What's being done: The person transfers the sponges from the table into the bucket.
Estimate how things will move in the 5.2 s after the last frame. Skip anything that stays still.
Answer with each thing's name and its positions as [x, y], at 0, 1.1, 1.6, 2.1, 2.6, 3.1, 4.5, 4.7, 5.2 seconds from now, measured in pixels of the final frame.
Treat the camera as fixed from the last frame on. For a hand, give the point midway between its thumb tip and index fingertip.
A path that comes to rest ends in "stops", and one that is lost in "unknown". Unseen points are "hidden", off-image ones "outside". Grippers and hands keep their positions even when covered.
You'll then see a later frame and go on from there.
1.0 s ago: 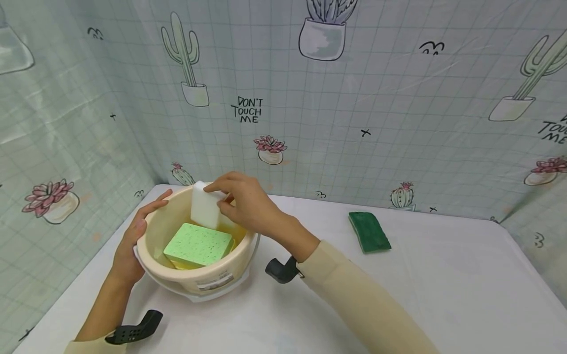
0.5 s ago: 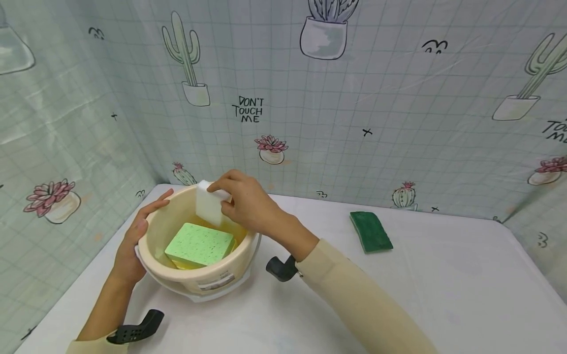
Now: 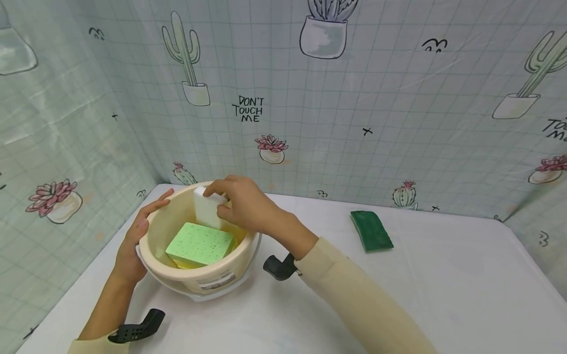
right hand: [212, 203] [212, 205] [218, 204] [274, 192] [340, 208] [371, 230] [379, 243] [379, 243] [374, 238]

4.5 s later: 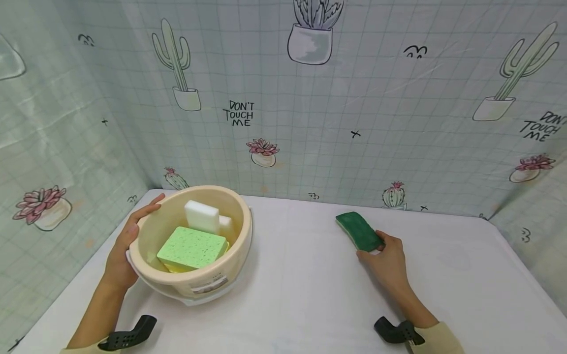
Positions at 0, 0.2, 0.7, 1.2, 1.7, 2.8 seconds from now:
dark green scouring sponge: [360, 231] [360, 231] [354, 226] [332, 222] [287, 218] [198, 222]
right hand: [369, 243] [369, 242] [364, 238] [344, 234] [302, 233] [217, 234]

